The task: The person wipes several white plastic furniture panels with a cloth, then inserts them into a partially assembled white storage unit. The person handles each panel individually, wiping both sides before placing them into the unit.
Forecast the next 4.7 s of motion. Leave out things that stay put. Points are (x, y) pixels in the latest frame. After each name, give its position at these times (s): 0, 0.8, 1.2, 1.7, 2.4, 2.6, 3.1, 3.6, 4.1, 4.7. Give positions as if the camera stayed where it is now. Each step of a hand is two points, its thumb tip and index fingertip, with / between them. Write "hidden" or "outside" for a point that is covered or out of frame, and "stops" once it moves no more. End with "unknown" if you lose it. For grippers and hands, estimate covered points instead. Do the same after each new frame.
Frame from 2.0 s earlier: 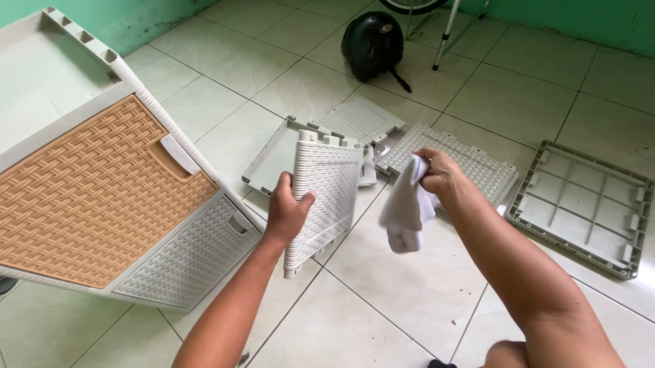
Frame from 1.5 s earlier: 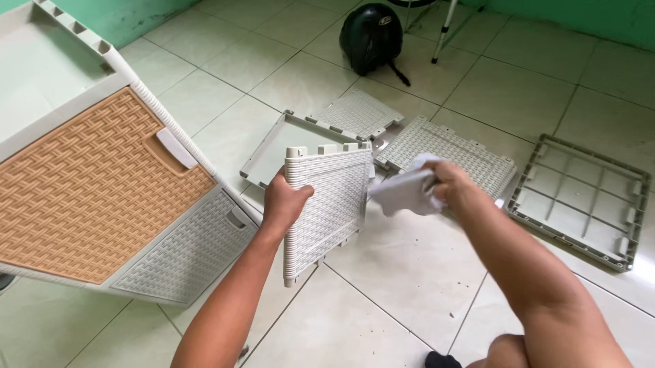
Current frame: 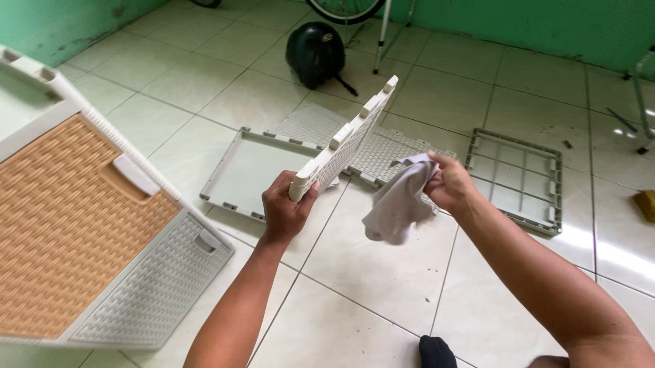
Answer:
white woven-pattern plastic panel: (345, 145) (324, 159) (334, 169) (318, 208) (314, 208) (313, 208) (304, 215) (308, 211) (315, 216) (324, 210)
white wiping cloth: (400, 202) (379, 217) (378, 222) (345, 232) (337, 230) (335, 234) (329, 213) (327, 207) (332, 211) (355, 218)
left hand: (317, 181)/(311, 179) (300, 186)/(293, 186) (316, 186)/(301, 164) (325, 195)/(324, 178) (309, 184)/(306, 177) (308, 183)/(303, 177) (306, 194)/(295, 187) (310, 192)/(301, 184) (313, 194)/(301, 190) (315, 200)/(306, 190)
right hand: (429, 153)/(422, 159) (375, 186)/(373, 186) (362, 185)/(358, 173) (332, 176)/(331, 167) (324, 184)/(320, 201) (320, 186)/(317, 197) (323, 193)/(309, 187) (327, 188)/(313, 180) (325, 199)/(323, 199) (347, 174)/(343, 176)

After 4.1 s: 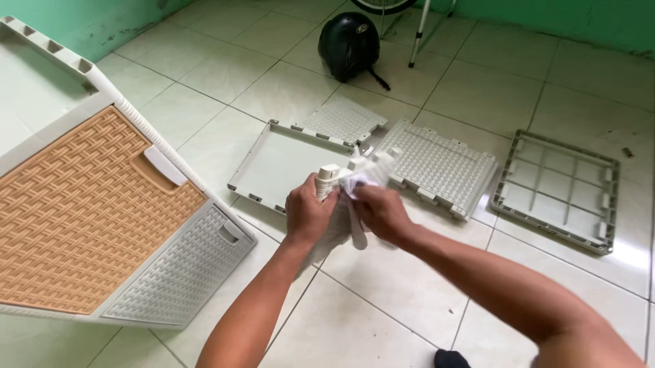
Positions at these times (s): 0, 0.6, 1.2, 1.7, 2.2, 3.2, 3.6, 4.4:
white woven-pattern plastic panel: (340, 210) (348, 204) (340, 210) (342, 216) (351, 204) (334, 200) (330, 187) (355, 208)
white wiping cloth: (357, 204) (381, 212) (386, 221) (367, 231) (393, 223) (388, 207) (411, 191) (374, 142)
left hand: (338, 186)/(326, 183) (340, 193)/(331, 183) (323, 206)/(313, 194) (332, 228)/(319, 213) (345, 214)/(349, 189) (320, 204)/(319, 185) (285, 198)/(282, 182) (319, 195)/(302, 190)
right hand: (351, 192)/(348, 192) (374, 166)/(369, 168) (371, 184)/(368, 178) (348, 216)/(354, 212) (383, 190)/(381, 181) (409, 182)/(399, 177) (408, 140)/(400, 143) (422, 104)/(411, 114)

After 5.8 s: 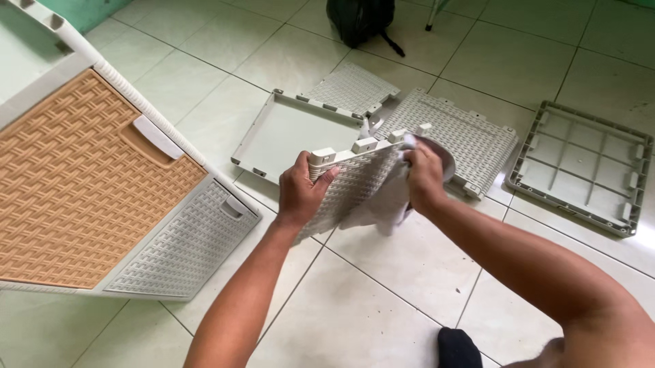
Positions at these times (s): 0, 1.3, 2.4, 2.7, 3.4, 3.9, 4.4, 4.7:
white woven-pattern plastic panel: (353, 184) (345, 184) (341, 158) (342, 146) (331, 122) (346, 99) stops
white wiping cloth: (389, 199) (421, 185) (439, 170) (413, 191) (407, 189) (382, 212) (361, 216) (372, 189)
left hand: (339, 166)/(321, 162) (323, 169)/(305, 167) (350, 190)/(340, 190) (344, 205)/(338, 209) (288, 138)/(277, 123) (302, 144)/(298, 140) (299, 146)/(294, 145) (300, 148)/(294, 146)
right hand: (405, 149)/(395, 144) (441, 136)/(435, 136) (469, 147)/(458, 146) (446, 123)/(423, 133) (420, 122)/(406, 134) (365, 173)/(360, 161) (353, 174)/(344, 170) (346, 186)/(337, 175)

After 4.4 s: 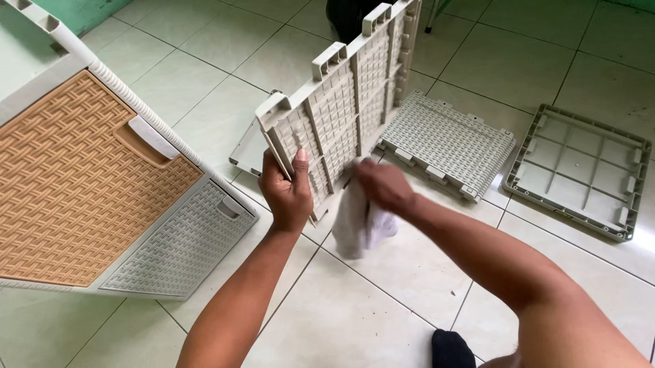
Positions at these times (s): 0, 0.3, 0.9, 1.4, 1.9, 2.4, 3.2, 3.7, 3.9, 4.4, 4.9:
white woven-pattern plastic panel: (343, 110) (345, 109) (331, 99) (334, 102) (333, 110) (349, 116) (347, 116) (342, 113) (347, 121) (363, 130) (342, 174)
white wiping cloth: (360, 220) (371, 193) (349, 228) (339, 221) (405, 192) (377, 198) (409, 169) (411, 171) (396, 184) (399, 188) (429, 158)
left hand: (301, 152)/(296, 151) (302, 154)/(295, 151) (293, 146)/(284, 142) (295, 149)/(285, 142) (289, 151)/(280, 146) (299, 159)/(291, 159) (290, 158)/(281, 151) (290, 154)/(281, 151) (295, 160)/(286, 156) (306, 165)/(297, 153) (316, 159)/(313, 139)
right hand: (352, 179)/(343, 175) (346, 191)/(337, 180) (341, 206)/(332, 186) (333, 203)/(321, 193) (398, 142)/(393, 132) (375, 154)/(365, 149) (427, 124)/(420, 114) (434, 123)/(426, 126) (411, 129)/(408, 120) (400, 145)/(395, 144) (426, 119)/(434, 97)

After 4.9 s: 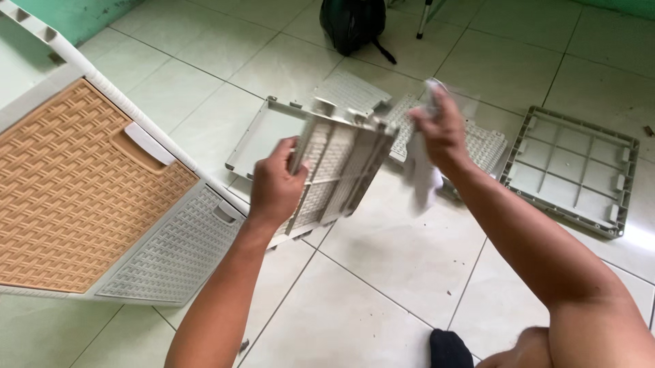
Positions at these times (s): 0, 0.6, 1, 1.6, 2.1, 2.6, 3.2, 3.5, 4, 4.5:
white woven-pattern plastic panel: (336, 174) (342, 162) (326, 186) (340, 195) (342, 185) (352, 177) (342, 177) (347, 172) (349, 177) (349, 181)
white wiping cloth: (424, 158) (385, 197) (400, 191) (409, 205) (409, 200) (406, 209) (395, 200) (397, 202) (393, 210) (384, 220)
left hand: (310, 159)/(306, 139) (297, 150)/(241, 120) (307, 179)/(291, 120) (330, 183)/(331, 142) (331, 184)/(334, 144) (341, 184)/(350, 149) (332, 175)/(333, 140) (337, 179)/(339, 142) (338, 171)/(338, 137) (339, 169)/(337, 136)
right hand: (420, 119)/(428, 97) (388, 124)/(385, 130) (407, 155)/(407, 157) (399, 168)/(395, 170) (363, 187)/(359, 182) (363, 183)/(360, 181) (351, 211)/(346, 205) (352, 207)/(348, 204) (347, 232)/(343, 228) (350, 249)/(342, 237)

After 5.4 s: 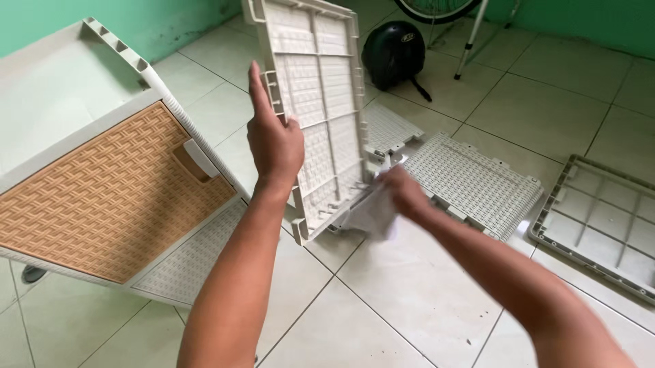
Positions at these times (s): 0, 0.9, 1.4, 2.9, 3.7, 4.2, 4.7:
white woven-pattern plastic panel: (315, 114) (324, 120) outside outside outside outside outside
white wiping cloth: (372, 210) (428, 203) (428, 203) hidden hidden hidden hidden
left hand: (287, 115)/(248, 64) (266, 113)/(219, 94) (215, 71)/(202, 38) outside outside outside (67, 42)/outside
right hand: (385, 179)/(374, 180) (431, 131)/(426, 116) (381, 55)/(380, 35) outside outside outside outside

